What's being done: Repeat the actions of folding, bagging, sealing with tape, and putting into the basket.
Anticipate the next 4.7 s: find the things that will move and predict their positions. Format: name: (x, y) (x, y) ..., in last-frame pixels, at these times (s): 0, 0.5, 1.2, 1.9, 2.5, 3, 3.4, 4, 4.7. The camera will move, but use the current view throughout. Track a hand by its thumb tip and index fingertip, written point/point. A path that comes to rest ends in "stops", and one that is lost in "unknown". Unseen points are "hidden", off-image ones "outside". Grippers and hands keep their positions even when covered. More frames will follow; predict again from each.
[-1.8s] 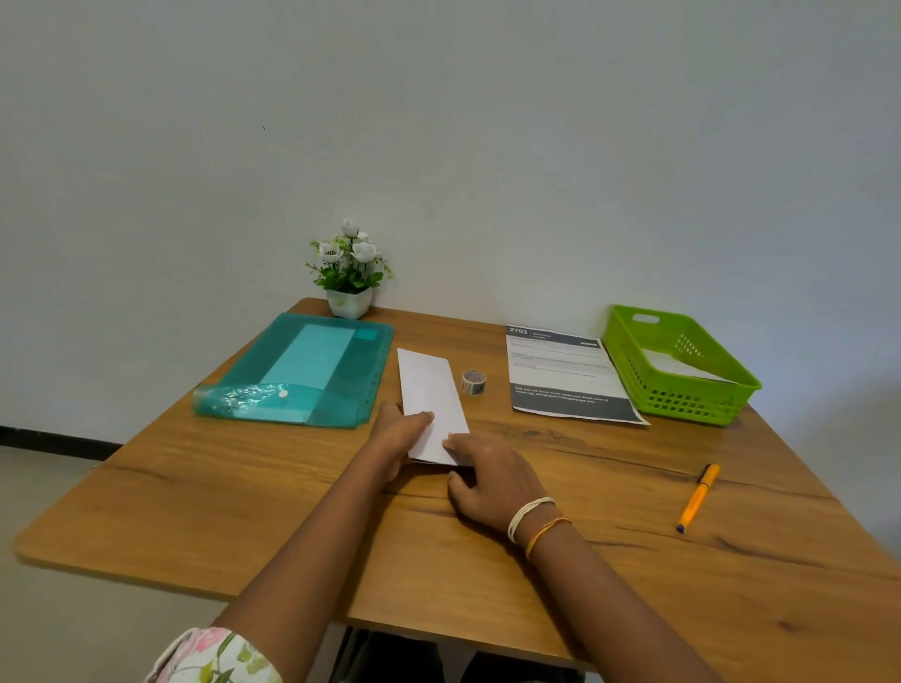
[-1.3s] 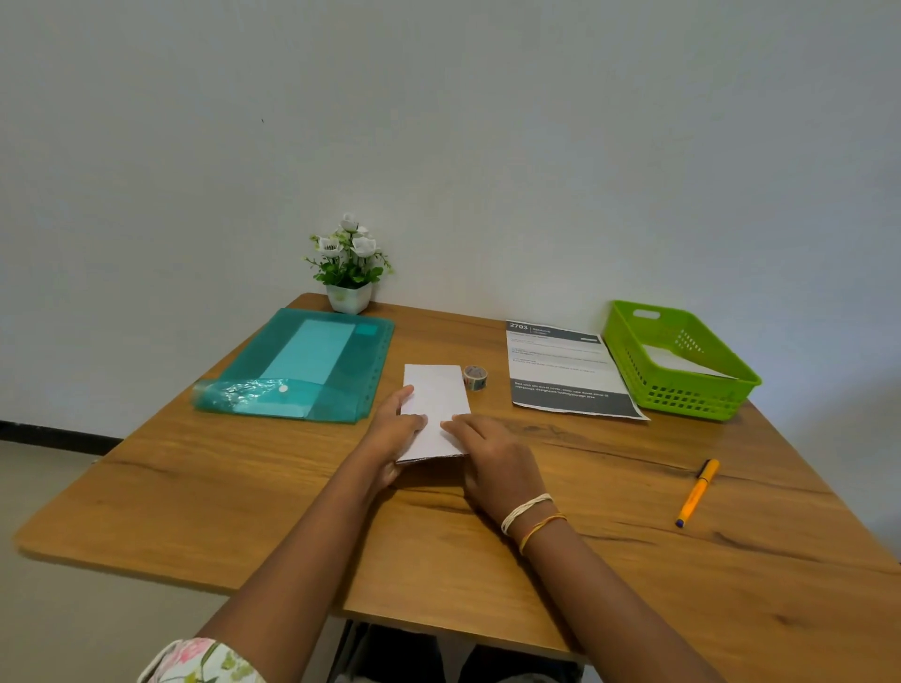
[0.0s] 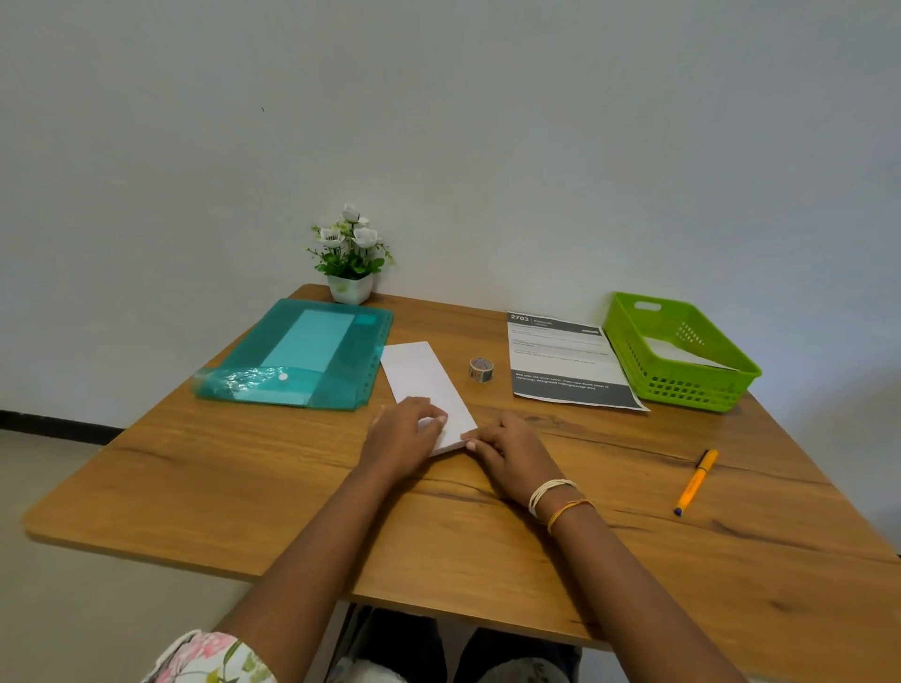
white envelope: (425, 390) (431, 389) (433, 391) (422, 383) (446, 343) (476, 408) (485, 422) (468, 421) (469, 422)
left hand: (440, 412)/(442, 409) (466, 436)/(472, 416) (452, 448)/(463, 430) (454, 426)/(449, 413) (361, 356)/(364, 351) (391, 391)/(378, 365) (427, 394)/(415, 386) (460, 392)/(457, 375) (460, 390)/(465, 389)
right hand: (469, 438)/(461, 430) (471, 439)/(473, 436) (489, 443)/(484, 433) (472, 425)/(470, 401) (465, 383)/(493, 376) (552, 420)/(559, 412) (540, 426)/(567, 415) (489, 370)/(484, 365) (473, 387)/(475, 370)

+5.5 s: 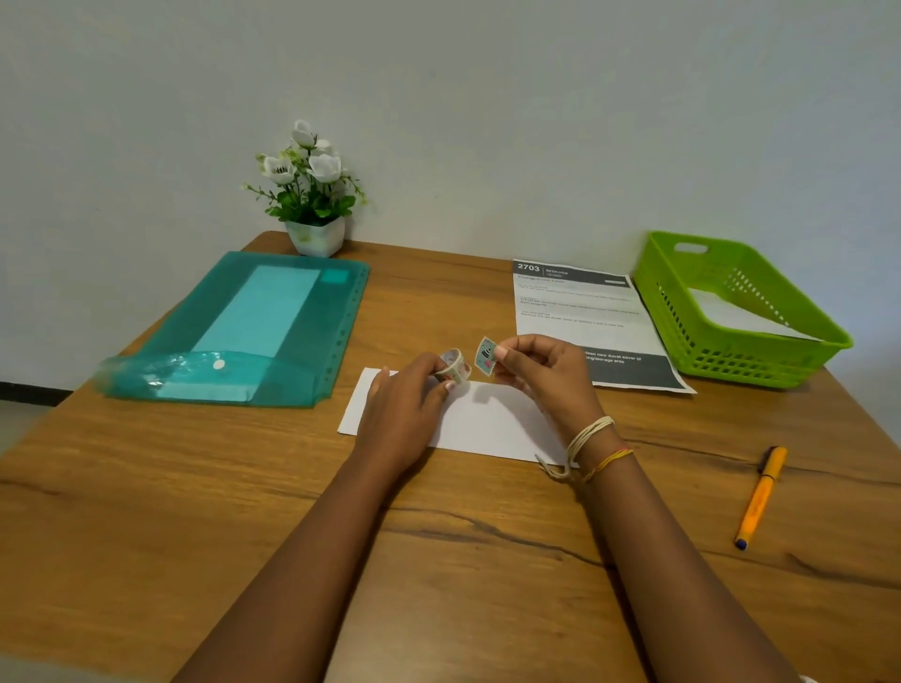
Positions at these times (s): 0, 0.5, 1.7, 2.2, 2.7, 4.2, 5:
white envelope: (460, 415) (460, 415) (461, 414) (460, 413) (456, 412) (479, 485) (743, 336)
small tape roll: (452, 368) (463, 348) stops
small teal piece of tape: (487, 356) (548, 376) (565, 405) (565, 405) (566, 408) (557, 396) (700, 218)
left hand: (446, 379)/(448, 373) (460, 351)/(459, 336) (565, 408)/(571, 378) (563, 395)/(560, 395) (565, 414)/(565, 379) (547, 429)/(499, 404) (678, 405)/(658, 408)
right hand: (497, 353)/(496, 353) (554, 372)/(554, 365) (567, 403)/(570, 400) (576, 397)/(573, 401) (572, 414)/(579, 387) (595, 439)/(584, 399) (732, 362)/(717, 356)

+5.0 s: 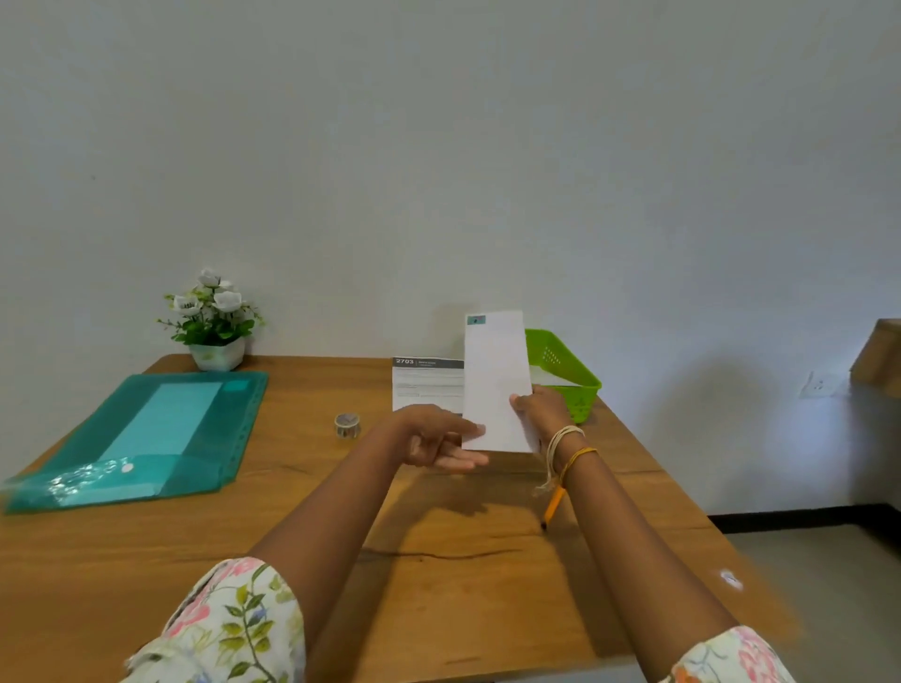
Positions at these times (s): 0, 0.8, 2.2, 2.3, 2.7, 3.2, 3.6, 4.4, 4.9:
white envelope: (497, 383) (538, 364) (534, 380) stops
printed paper sheet: (439, 387) (439, 387) (447, 446) (453, 446) (446, 427) (437, 471) (420, 478) (437, 477) (434, 476)
left hand: (483, 434)/(475, 440) (519, 363)/(512, 365) (347, 464)/(370, 445) (341, 467)/(364, 449) (346, 437)/(352, 428) (360, 436)/(354, 432) (346, 447)/(342, 442) (380, 490)/(385, 473) (371, 465)/(367, 460)
right hand: (514, 404)/(510, 402) (553, 370)/(559, 366) (405, 479)/(459, 459) (416, 478)/(466, 460) (448, 454)/(449, 461) (426, 490)/(425, 478) (352, 512)/(354, 488) (416, 487)/(424, 474) (409, 487)/(415, 473)

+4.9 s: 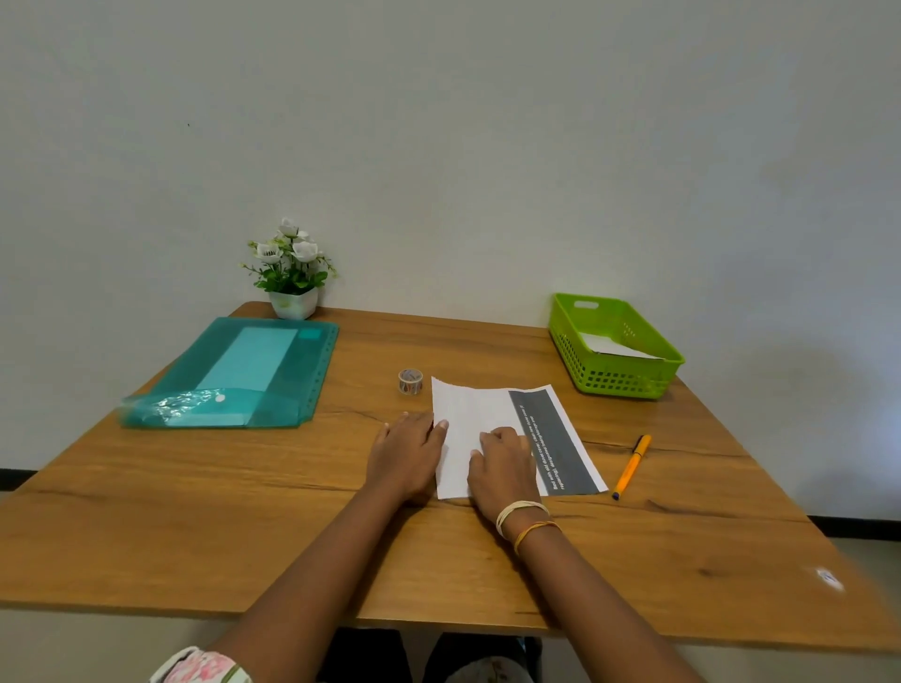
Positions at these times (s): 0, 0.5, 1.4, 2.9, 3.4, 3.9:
printed paper sheet: (500, 437) (506, 433) (506, 432) (491, 447) (481, 444) (498, 432)
left hand: (441, 418)/(435, 414) (456, 411)/(480, 415) (472, 444)/(473, 419) (468, 447)/(473, 417) (432, 440)/(426, 406) (409, 431)/(404, 394)
right hand: (477, 443)/(482, 431) (477, 393)/(469, 419) (502, 444)/(511, 428) (511, 435)/(507, 410) (518, 449)/(534, 421) (475, 444)/(485, 414)

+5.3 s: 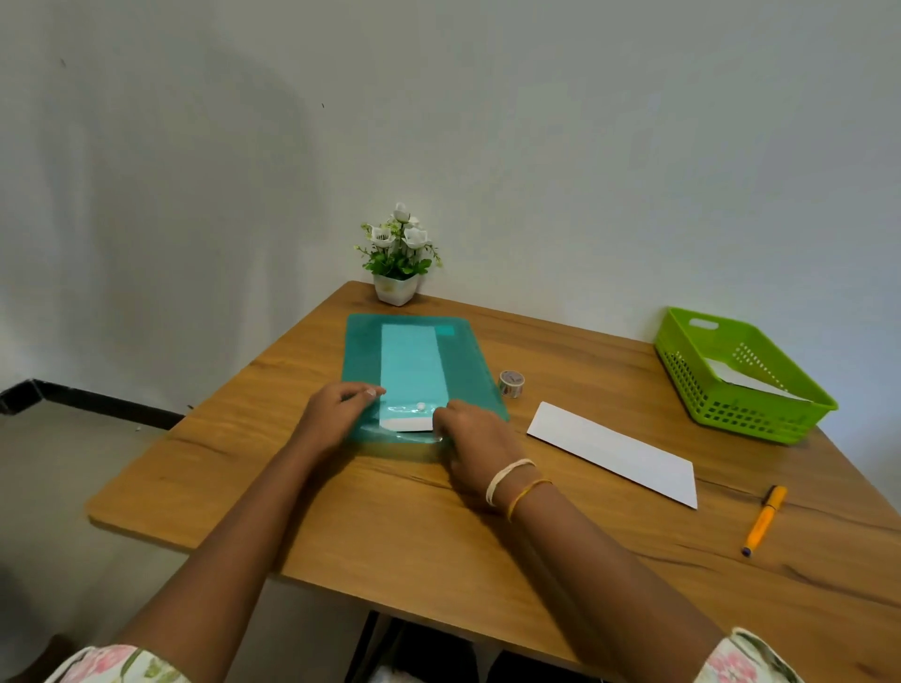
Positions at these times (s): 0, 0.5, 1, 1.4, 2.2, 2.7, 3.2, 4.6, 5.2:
teal plastic folder: (418, 377) (419, 382) (420, 381) (414, 373) (415, 368) (409, 371) (394, 362) stops
white envelope: (412, 372) (414, 372) (409, 371) (457, 368) (464, 388) (501, 424) (510, 427) (508, 417) (515, 419)
left hand: (372, 390)/(383, 384) (366, 406)/(376, 394) (365, 403)/(377, 394) (372, 391)/(381, 408) (402, 404)/(404, 384) (486, 427)/(485, 400) (437, 406)/(413, 383) (517, 451)/(529, 440) (509, 446)/(517, 431)
right hand: (449, 441)/(438, 433) (433, 425)/(434, 417) (410, 412)/(421, 414) (496, 327)/(489, 319) (528, 404)/(515, 398) (557, 485)/(533, 480) (554, 486)/(533, 481) (543, 448)/(561, 457) (516, 463)/(542, 455)

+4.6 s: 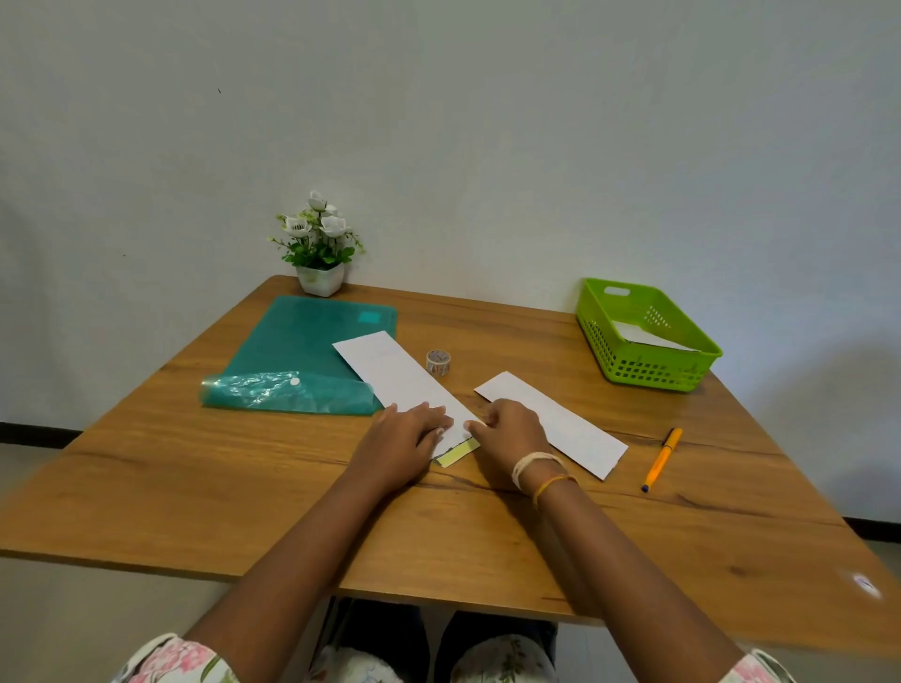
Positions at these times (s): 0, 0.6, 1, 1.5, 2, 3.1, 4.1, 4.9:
white envelope: (403, 389) (414, 389) (420, 373) (411, 384) (409, 381) (417, 374) (428, 381) (427, 376)
left hand: (440, 425)/(452, 414) (433, 421)/(442, 406) (415, 392)/(410, 366) (399, 370)/(436, 379) (398, 374)/(424, 379) (415, 363)/(444, 372) (419, 371)/(446, 383) (422, 371)/(443, 379)
right hand: (465, 420)/(481, 426) (441, 436)/(465, 427) (454, 413)/(460, 413) (448, 415)/(451, 417) (421, 439)/(436, 402) (428, 417)/(423, 410) (431, 440)/(427, 415) (428, 433)/(428, 427)

